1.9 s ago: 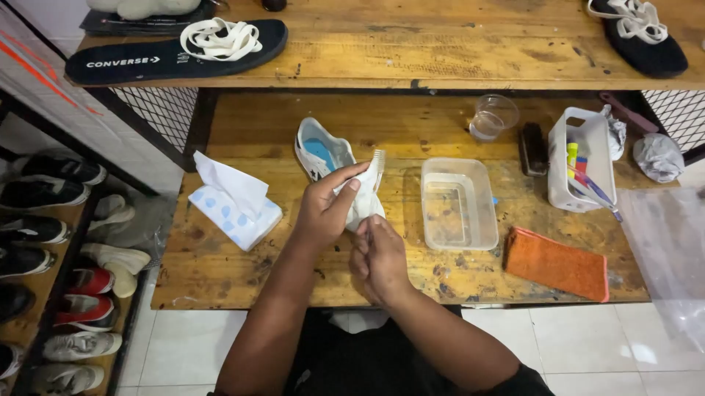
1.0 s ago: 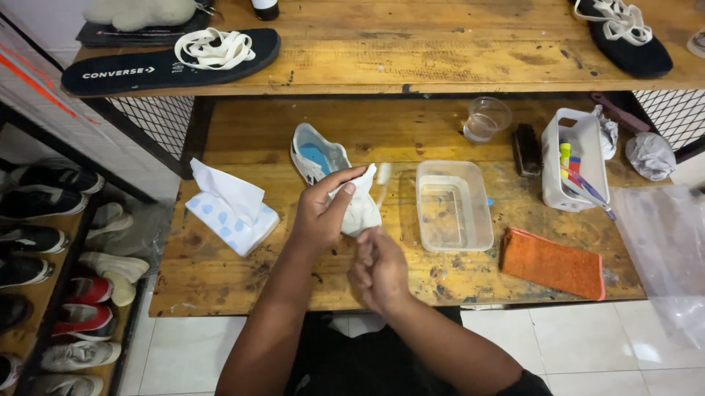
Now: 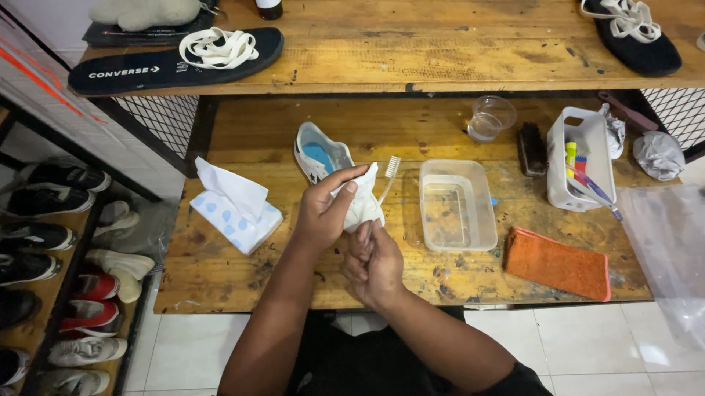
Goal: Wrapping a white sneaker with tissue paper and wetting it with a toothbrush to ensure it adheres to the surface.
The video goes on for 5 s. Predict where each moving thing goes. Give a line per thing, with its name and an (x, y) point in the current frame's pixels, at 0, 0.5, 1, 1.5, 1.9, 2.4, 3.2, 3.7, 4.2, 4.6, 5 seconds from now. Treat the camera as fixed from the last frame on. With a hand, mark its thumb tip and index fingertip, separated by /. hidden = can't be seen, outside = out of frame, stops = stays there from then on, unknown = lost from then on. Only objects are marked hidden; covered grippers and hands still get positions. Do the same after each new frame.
white sneaker with blue lining: (336, 175) (334, 174) (331, 181) (328, 180) (322, 180) (320, 180) (321, 182) (327, 181) stops
clear toothbrush with white bristles: (381, 200) (384, 206) (405, 222) (396, 189) (378, 197) (364, 192) (403, 183) (397, 174) (391, 179) stops
left hand: (352, 182)/(366, 167) (357, 188)/(364, 165) (332, 193)/(353, 172) (329, 192)/(354, 175) (317, 194)/(351, 176) (303, 196)/(352, 175) (314, 195)/(352, 175) (332, 193)/(359, 178) (333, 186)/(360, 172) (340, 190)/(357, 171) (345, 188)/(360, 172)
right hand: (379, 221)/(364, 240) (383, 228)/(364, 244) (448, 230)/(431, 219) (435, 173)/(421, 176) (413, 187)/(398, 186) (397, 188)/(388, 180) (429, 175)/(424, 173) (430, 162)/(423, 162) (426, 167)/(419, 165) (422, 164)/(414, 171) (413, 162)/(407, 169)

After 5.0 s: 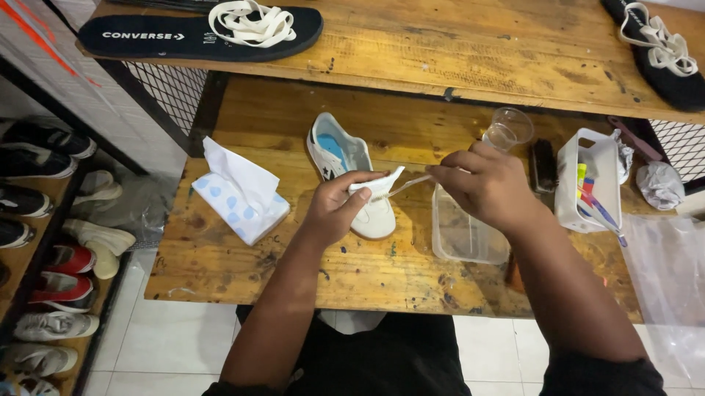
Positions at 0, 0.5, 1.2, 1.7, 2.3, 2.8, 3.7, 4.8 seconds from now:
right hand: (441, 169)/(434, 176) (438, 177)/(432, 182) (443, 168)/(437, 175) (436, 174)/(429, 179) (435, 181)/(427, 182) (437, 178)/(437, 184) (441, 176)/(449, 189) (423, 172)/(429, 185)

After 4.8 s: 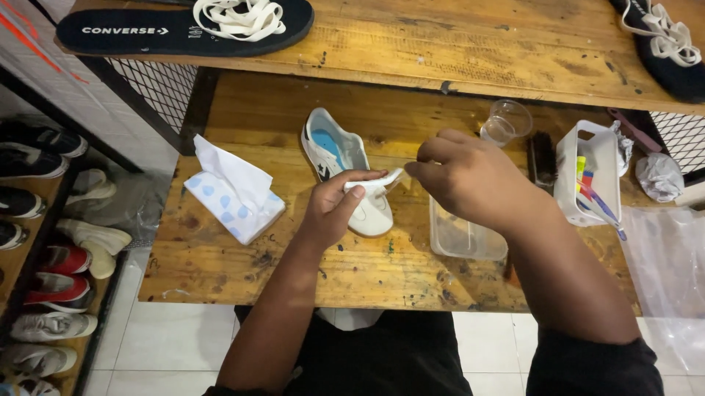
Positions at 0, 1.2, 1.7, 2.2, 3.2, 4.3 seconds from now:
clear toothbrush with white bristles: (403, 176) (403, 189) (404, 198) (394, 213) (401, 201) (440, 179)
left hand: (363, 184)/(382, 172) (362, 185)/(381, 173) (361, 186)/(375, 166) (342, 193)/(355, 169) (339, 193)/(350, 174) (343, 196)/(350, 170)
right hand: (420, 168)/(426, 182) (420, 185)/(424, 192) (419, 197)/(422, 202) (412, 214)/(425, 222) (426, 201)/(436, 212) (470, 206)/(454, 212)

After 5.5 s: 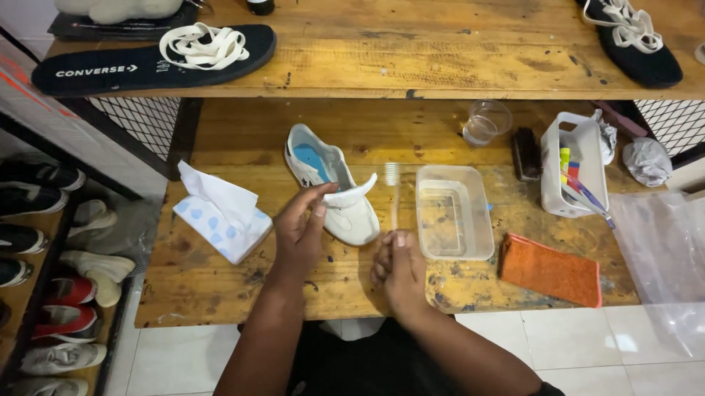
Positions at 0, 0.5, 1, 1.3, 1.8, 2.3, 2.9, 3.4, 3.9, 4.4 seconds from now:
white sneaker with blue lining: (332, 186) (332, 185) (331, 187) (330, 190) (331, 183) (337, 189) (347, 196) (343, 195) stops
clear toothbrush with white bristles: (394, 209) (382, 216) (407, 236) (466, 253) (469, 223) (467, 224) (410, 263) (416, 249) (422, 238) (414, 242)
left hand: (320, 204)/(329, 184) (318, 205)/(329, 185) (299, 180)/(281, 164) (312, 165)/(313, 170) (303, 150)/(275, 147) (315, 145)/(282, 139) (326, 155)/(292, 120) (322, 158)/(288, 123) stops
right hand: (405, 235)/(391, 239) (385, 241)/(370, 254) (407, 277)/(389, 288) (483, 288)/(455, 281) (490, 243)/(491, 233) (485, 246)/(486, 240) (446, 287)/(434, 269) (440, 271)/(430, 251) (453, 256)/(446, 244) (443, 265)/(436, 252)

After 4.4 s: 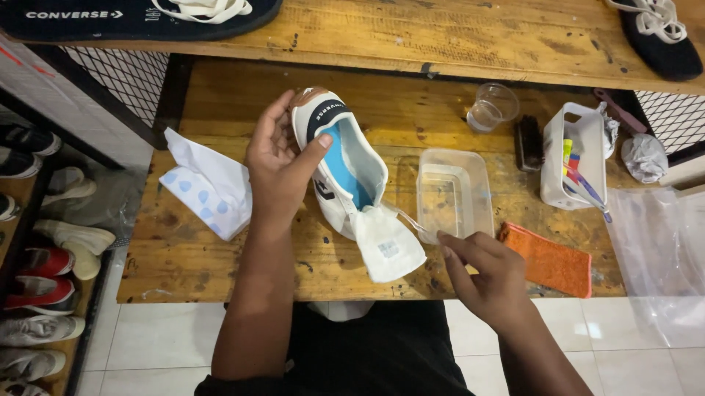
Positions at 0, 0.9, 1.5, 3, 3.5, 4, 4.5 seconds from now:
white sneaker with blue lining: (346, 176) (346, 176) (359, 173) (357, 168) (359, 169) (356, 168) (355, 173)
clear toothbrush with white bristles: (419, 227) (422, 233) (404, 238) (405, 245) (414, 234) (421, 232) (414, 247)
left hand: (326, 136)/(291, 93) (329, 138)/(285, 93) (363, 148)/(310, 93) (370, 133)/(313, 93) (369, 133)/(314, 93) (362, 134)/(306, 94) (355, 140)/(300, 98)
right hand: (448, 251)/(442, 237) (443, 256)/(439, 245) (434, 245)/(422, 244) (424, 268)/(425, 260) (444, 260)/(442, 248) (451, 264)/(446, 250) (438, 268)/(434, 257)

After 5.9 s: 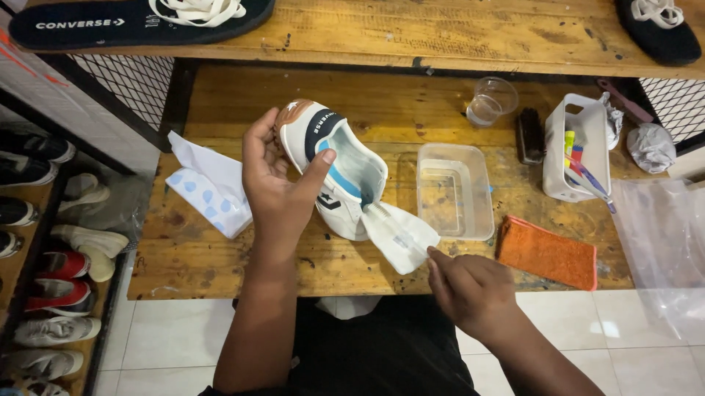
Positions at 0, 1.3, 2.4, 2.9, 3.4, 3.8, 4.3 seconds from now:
clear toothbrush with white bristles: (411, 242) (410, 236) (470, 212) (460, 219) (459, 221) (458, 219) (457, 215)
left hand: (329, 153)/(277, 112) (332, 141)/(284, 100) (316, 107)/(297, 111) (319, 128)/(314, 135) (295, 134)/(301, 131) (350, 230)/(321, 164) (343, 198)/(322, 156)
right hand: (432, 265)/(433, 253) (425, 259)/(430, 251) (489, 227)/(489, 224) (479, 229)/(480, 225) (476, 234)/(477, 229) (475, 236)/(475, 229) (474, 241)/(478, 228)

